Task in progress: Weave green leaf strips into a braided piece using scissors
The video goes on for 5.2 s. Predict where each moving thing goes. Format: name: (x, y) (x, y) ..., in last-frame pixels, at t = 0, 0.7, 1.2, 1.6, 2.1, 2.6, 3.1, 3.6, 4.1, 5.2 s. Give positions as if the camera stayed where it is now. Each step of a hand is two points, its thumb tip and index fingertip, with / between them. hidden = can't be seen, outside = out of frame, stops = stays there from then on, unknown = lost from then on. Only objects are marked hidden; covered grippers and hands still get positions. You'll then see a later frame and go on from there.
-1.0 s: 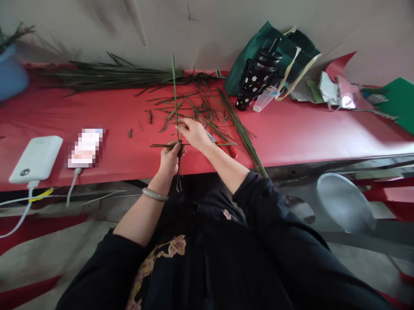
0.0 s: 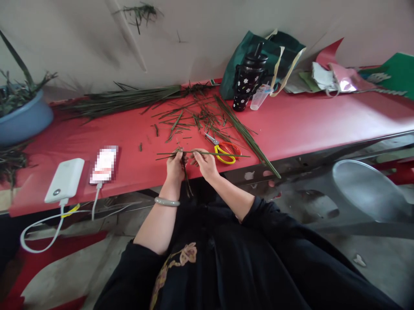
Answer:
right hand: (194, 152)/(191, 152) (184, 147)/(182, 147) (185, 147)/(187, 149) (184, 147)/(186, 148) (185, 148)/(185, 147) (185, 149)/(186, 149) (184, 149)/(184, 147) (181, 149)/(179, 148) (183, 155)/(180, 153) (190, 148)/(189, 141)

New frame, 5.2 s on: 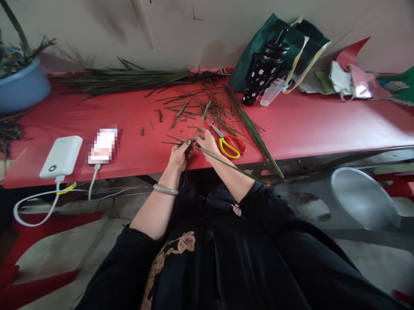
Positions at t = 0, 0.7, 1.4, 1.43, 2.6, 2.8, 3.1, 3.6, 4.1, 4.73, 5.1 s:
left hand: (191, 140)/(192, 142) (186, 138)/(182, 141) (186, 140)/(184, 140) (186, 140)/(184, 140) (192, 141)/(191, 142) (192, 142)/(192, 141) (192, 142)/(192, 142) (191, 142)/(190, 138) (186, 139)/(184, 137) (181, 138)/(184, 139) (189, 141)/(190, 143)
right hand: (194, 137)/(194, 130) (191, 145)/(190, 146) (187, 146)/(185, 138) (187, 147)/(185, 139) (189, 140)/(188, 139) (191, 140)/(190, 140) (193, 144)/(192, 144) (192, 142)/(188, 139) (193, 152)/(184, 149) (192, 161)/(183, 158) (199, 142)/(193, 137)

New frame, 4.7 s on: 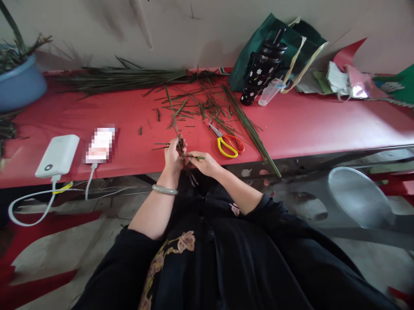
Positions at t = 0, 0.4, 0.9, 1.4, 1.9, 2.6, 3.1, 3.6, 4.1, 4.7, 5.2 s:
braided green leaf piece: (181, 149) (185, 148) (188, 145) (188, 145) (189, 145) (186, 148) (185, 149) (189, 146) stops
left hand: (178, 137)/(182, 139) (186, 140)/(188, 142) (190, 140)/(191, 143) (186, 140)/(188, 143) (190, 142)/(189, 143) (185, 139)/(184, 142) (185, 140)/(184, 143) (189, 141)/(188, 143) (193, 144)/(192, 142) (193, 144)/(193, 142) (195, 145)/(193, 147)
right hand: (189, 160)/(181, 157) (197, 141)/(191, 136) (194, 135)/(193, 137) unknown

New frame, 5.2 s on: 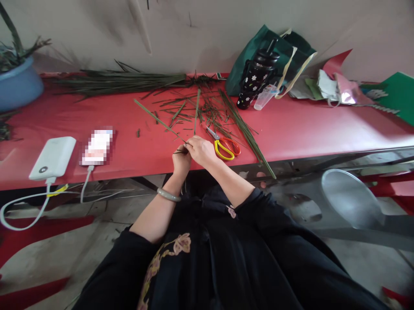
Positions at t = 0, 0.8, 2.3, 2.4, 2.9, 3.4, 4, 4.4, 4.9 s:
left hand: (193, 147)/(191, 150) (185, 143)/(185, 146) (190, 145)/(190, 145) (189, 145)/(190, 146) (188, 147)/(189, 147) (191, 148)/(192, 146) stops
right hand: (186, 145)/(186, 147) (194, 140)/(195, 141) (195, 143)/(193, 144) (197, 142)/(194, 145) (195, 144)/(193, 145) (196, 144)/(195, 144) (196, 144)/(195, 143) (196, 145)/(195, 144) (199, 144)/(198, 146)

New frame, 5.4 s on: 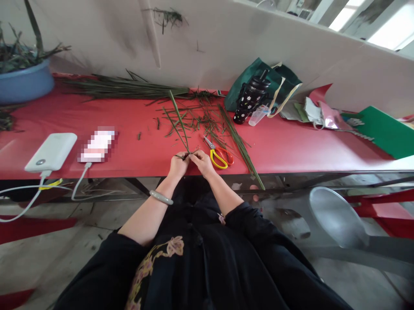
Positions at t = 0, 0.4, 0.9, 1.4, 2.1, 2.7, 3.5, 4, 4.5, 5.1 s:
left hand: (191, 156)/(193, 156) (191, 156)/(191, 159) (191, 158)/(190, 157) (190, 158)/(191, 153) (189, 159)/(190, 157) (187, 156)/(188, 155) (189, 158)/(185, 155) (189, 157)/(186, 155) (186, 155)/(182, 154) (186, 155)/(183, 153)

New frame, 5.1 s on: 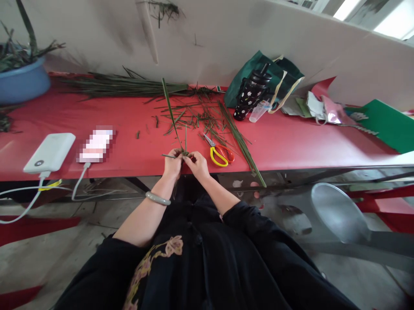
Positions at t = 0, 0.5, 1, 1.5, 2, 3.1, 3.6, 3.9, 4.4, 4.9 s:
right hand: (186, 157)/(187, 159) (187, 161)/(187, 160) (186, 163)/(189, 164) (193, 155)/(193, 153) (197, 148)/(193, 151) (189, 150)/(188, 155) (182, 150)/(181, 151) (187, 149)/(186, 148) (187, 153)/(187, 155) (191, 154)/(189, 154)

